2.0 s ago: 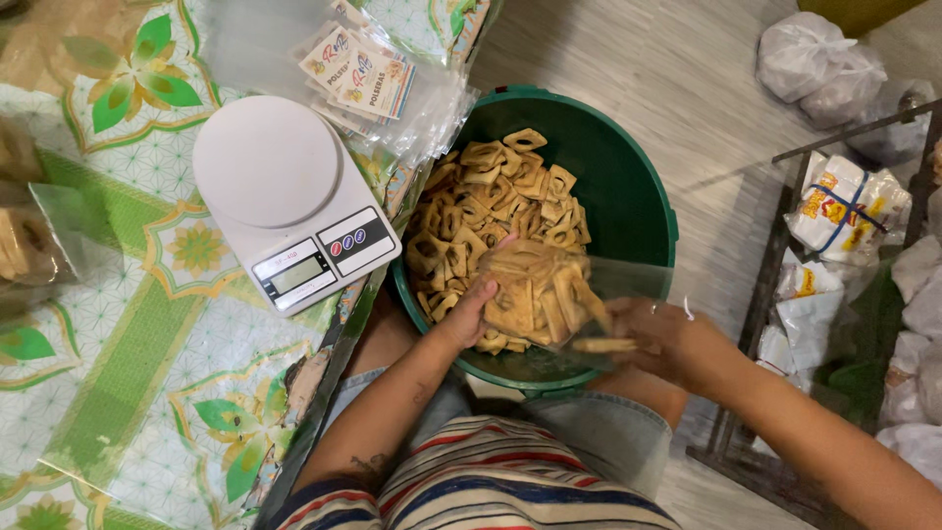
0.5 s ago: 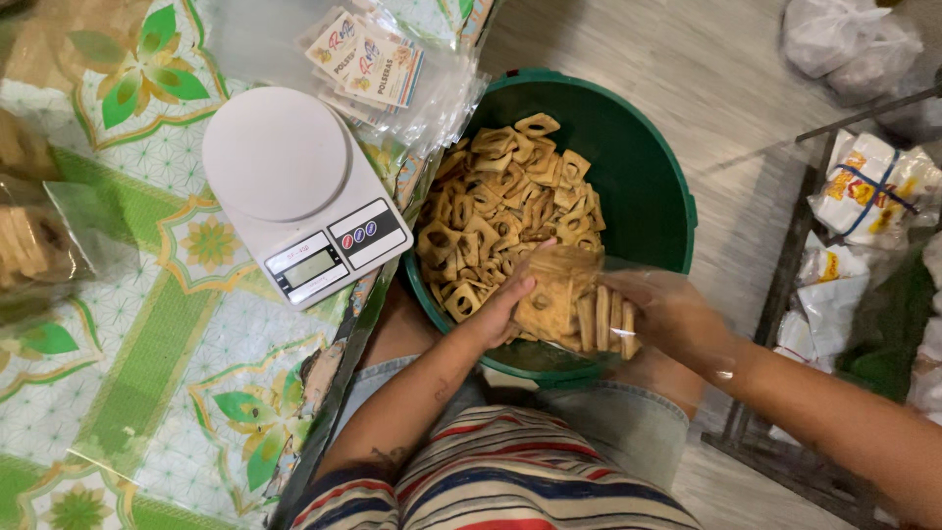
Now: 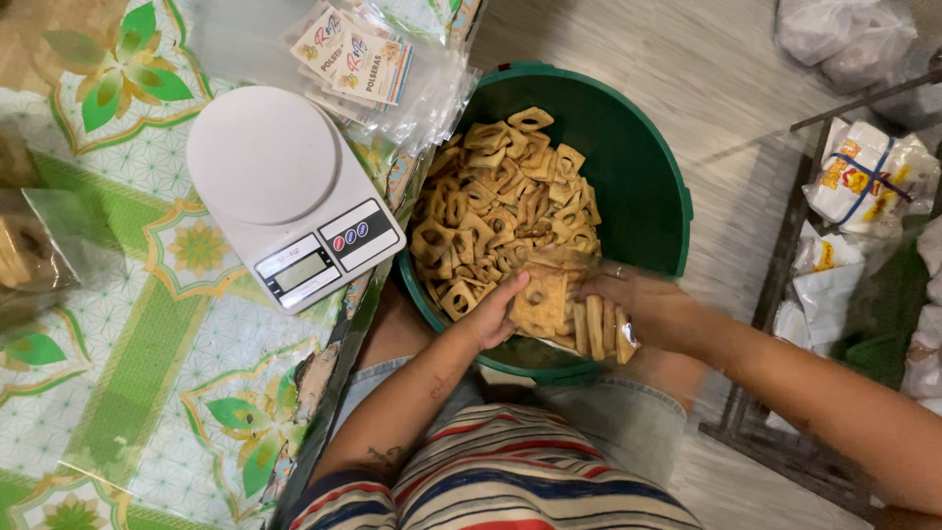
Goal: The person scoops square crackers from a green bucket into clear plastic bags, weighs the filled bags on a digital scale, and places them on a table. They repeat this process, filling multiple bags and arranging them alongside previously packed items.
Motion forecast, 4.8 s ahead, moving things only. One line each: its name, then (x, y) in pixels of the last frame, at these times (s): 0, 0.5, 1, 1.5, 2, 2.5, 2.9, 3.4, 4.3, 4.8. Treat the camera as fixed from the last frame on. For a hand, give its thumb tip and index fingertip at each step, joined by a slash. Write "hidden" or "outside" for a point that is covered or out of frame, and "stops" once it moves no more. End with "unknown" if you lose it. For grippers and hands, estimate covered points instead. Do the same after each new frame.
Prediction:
clear plastic bag filled with crackers: (571, 308) (564, 300) (528, 271) (568, 260) (563, 268) (512, 267) (322, 187) (299, 163) (287, 164) (287, 164)
left hand: (525, 270)/(549, 258) (518, 269)/(557, 270) (448, 251)/(498, 242) (422, 281)/(364, 239) (475, 314)/(403, 230) (513, 326)/(440, 206) (366, 245)/(192, 151) (334, 209)/(161, 135) (243, 275)/(77, 187) (200, 274)/(31, 221)
right hand: (627, 316)/(584, 291) (597, 299)/(563, 266) (637, 303)/(637, 265) (633, 273)/(651, 270) (620, 278)/(638, 273) (629, 256)/(662, 221) (614, 225)/(648, 200) (566, 260)/(590, 224) (562, 264)/(584, 232) (529, 214)/(537, 198)

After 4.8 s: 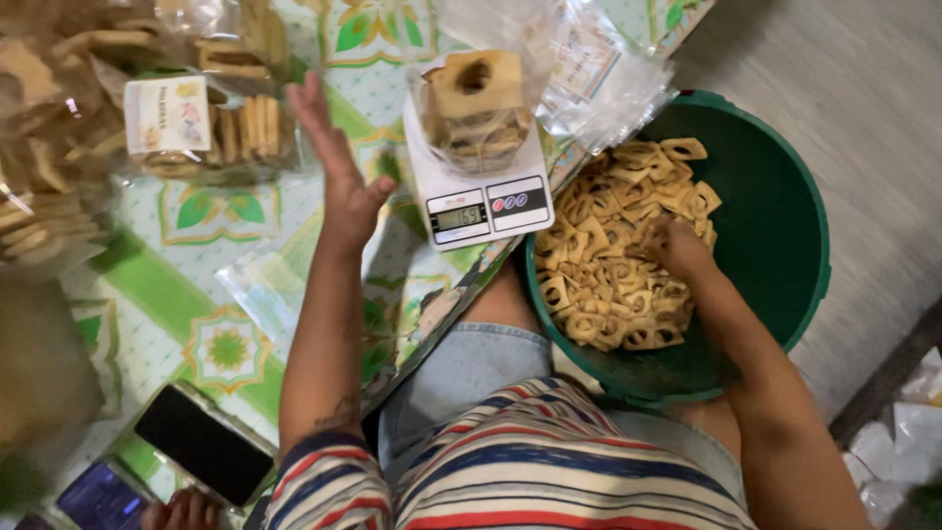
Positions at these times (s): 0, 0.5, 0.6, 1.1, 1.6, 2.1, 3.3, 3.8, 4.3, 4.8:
browned square cracker with hole: hidden hidden hidden outside (504, 94) (502, 99) hidden hidden hidden hidden
golden square cracker with hole: hidden hidden hidden hidden hidden hidden hidden hidden (671, 170) outside
left hand: (392, 183)/(288, 95) (380, 213)/(329, 149) (378, 214)/(339, 157) (394, 222)/(351, 162) (383, 234)/(330, 173) (381, 236)/(330, 173) (374, 233)/(311, 169) (374, 210)/(309, 151) (350, 208)/(275, 149) (367, 227)/(290, 164)
right hand: (644, 249)/(657, 238) (563, 216)/(567, 208) (572, 218)/(575, 215) outside (527, 78)/(520, 62) (534, 58)/(501, 42) (669, 64)/(675, 40) (662, 235)/(666, 230) (670, 183)/(679, 177) outside

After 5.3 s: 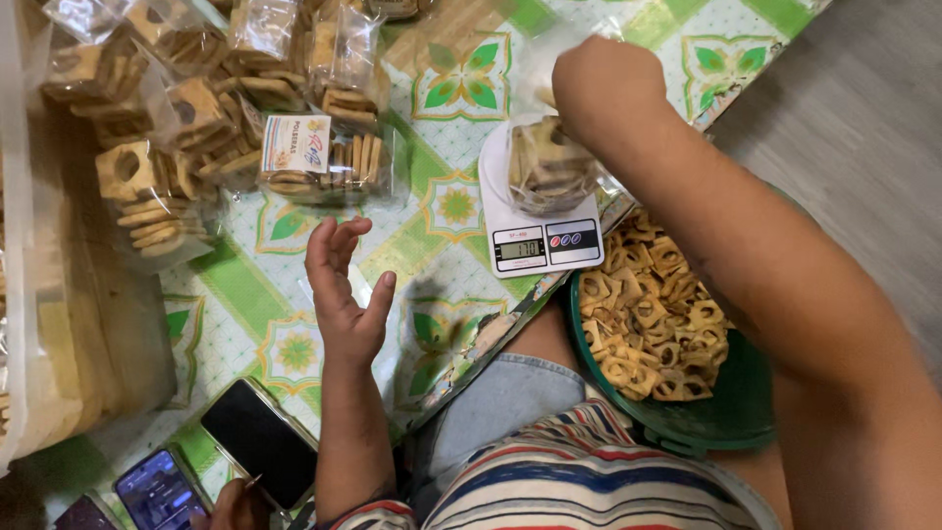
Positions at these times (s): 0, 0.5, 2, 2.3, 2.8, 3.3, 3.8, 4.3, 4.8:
clear plastic bag filled with crackers: (551, 162) (551, 162) outside outside outside outside hidden hidden hidden
empty clear plastic bag with label: (612, 122) (612, 122) (612, 122) (612, 137) (620, 131) (734, 296) (744, 363) (711, 380) (690, 363)
golden square cracker with hole: (551, 100) (531, 125) hidden hidden hidden hidden hidden hidden hidden
left hand: (393, 275)/(333, 220) (400, 269)/(341, 214) outside outside (673, 385)/(681, 314) (697, 287)/(683, 228) (768, 376)/(779, 354) (735, 360)/(732, 350) (667, 338)/(671, 339)
right hand: (571, 105)/(587, 92) (657, 147)/(681, 113) (666, 196)/(679, 168) (609, 189)/(653, 139) (665, 145)/(670, 126) (798, 285)/(792, 276) (765, 385)/(773, 360) (719, 377)/(731, 372) (706, 361)/(719, 372)

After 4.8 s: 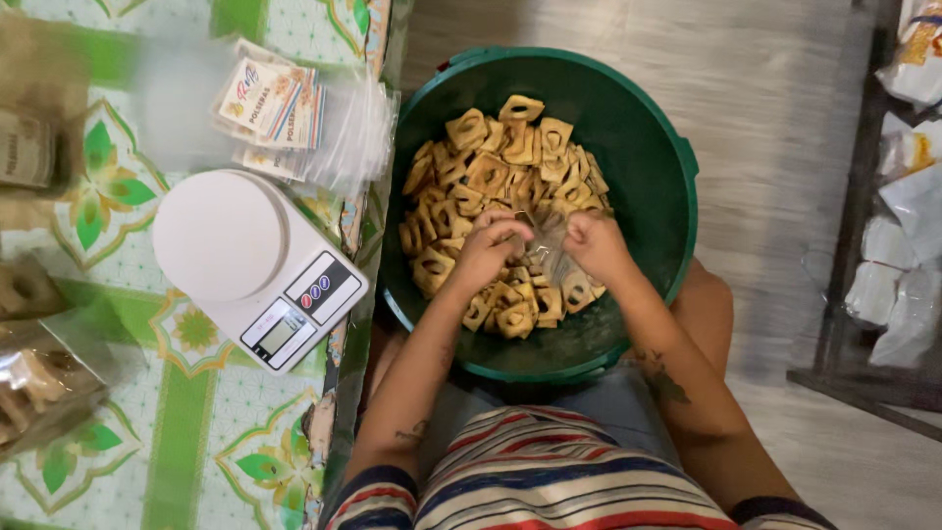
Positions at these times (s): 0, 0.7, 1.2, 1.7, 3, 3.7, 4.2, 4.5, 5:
empty clear plastic bag with label: (548, 253) (524, 235) (547, 225) (544, 254) (552, 221) (552, 202) (551, 208) (571, 216) (551, 228)
left hand: (517, 243)/(520, 242) (519, 271)/(537, 225) (588, 300)/(606, 271) (488, 217)/(500, 194) (461, 218)/(452, 232) (450, 230)/(443, 244) (453, 244)/(440, 259) (473, 253)/(463, 265) (451, 226)/(438, 236)
right hand: (566, 237)/(580, 240) (521, 281)/(515, 263) (508, 221)/(516, 203) (602, 316)/(572, 283) (645, 225)/(643, 220) (800, 176)/(672, 146) (670, 200)/(668, 163) (664, 186)/(677, 172) (651, 194)/(595, 205)

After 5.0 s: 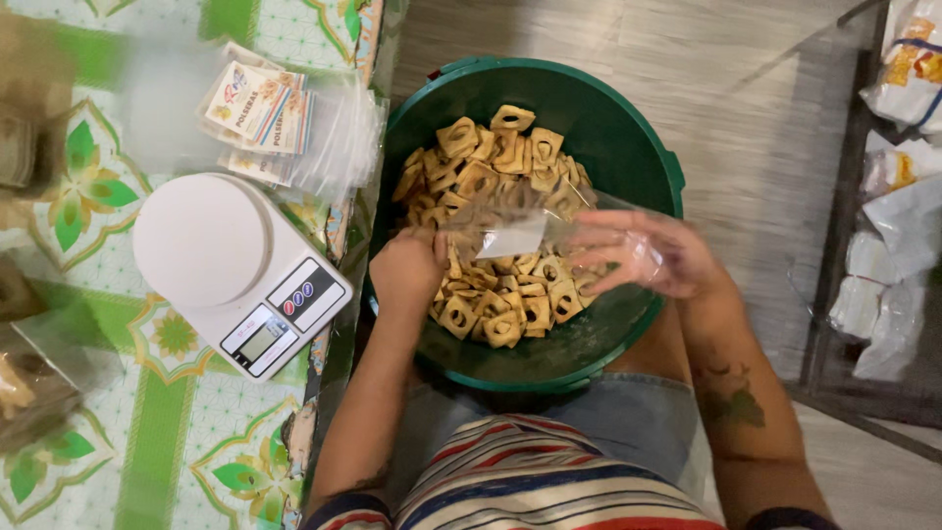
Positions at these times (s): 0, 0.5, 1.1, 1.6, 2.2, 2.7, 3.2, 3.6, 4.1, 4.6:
empty clear plastic bag with label: (548, 240) (516, 236) (526, 254) (564, 321) (556, 292) (595, 337) (589, 352) (590, 362) (582, 349) (581, 373)
left hand: (445, 233)/(431, 242) (408, 224)/(418, 201) (416, 226)/(427, 203) (469, 304)/(485, 242) (445, 280)/(450, 233) (515, 354)/(532, 263) (511, 345)/(513, 254) (456, 330)/(521, 278) (517, 373)/(534, 269) (508, 341)/(535, 287)
right hand: (650, 208)/(592, 217) (694, 227)/(592, 222) (633, 249)/(559, 212) (579, 281)/(517, 257) (624, 236)/(529, 245) (524, 347)/(514, 313) (516, 336)/(501, 330) (515, 342)/(514, 347) (504, 343)/(500, 326) (497, 351)/(496, 337)

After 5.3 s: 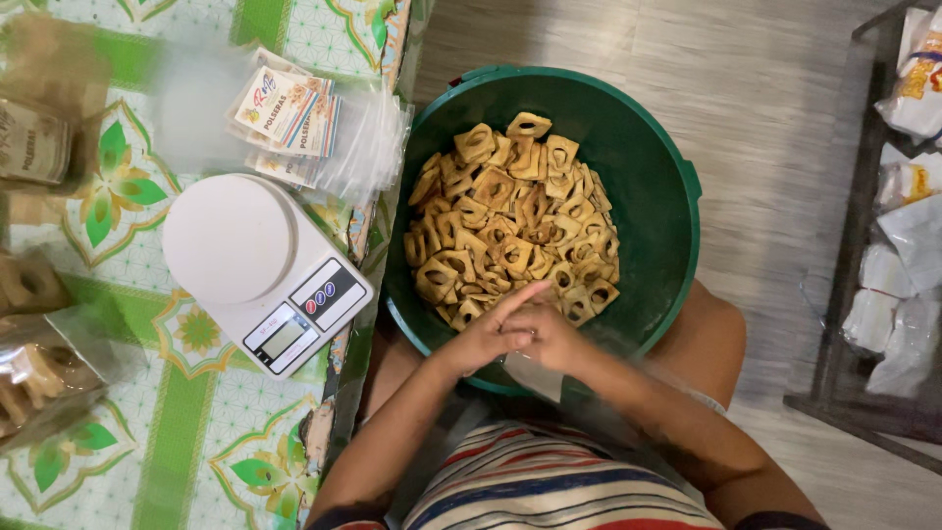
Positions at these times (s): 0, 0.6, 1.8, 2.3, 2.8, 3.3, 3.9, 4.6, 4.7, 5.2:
empty clear plastic bag with label: (581, 368) (592, 366) (592, 369) (504, 245) (467, 194) (472, 206) (490, 185) (494, 191) stops
left hand: (530, 345)/(547, 284) (534, 349)/(535, 267) (541, 368)/(542, 284) (403, 300)/(396, 242) (371, 256)/(414, 220) (379, 259)/(420, 224) (378, 257)/(416, 217) stops
right hand: (506, 337)/(506, 330) (509, 334)/(504, 322) (508, 335)/(510, 318) (605, 191)/(593, 194) (519, 171)/(574, 141) (534, 172)/(576, 146) (513, 274)/(521, 225) (530, 260)/(531, 248) (526, 257)/(528, 245) (487, 246)/(489, 232)

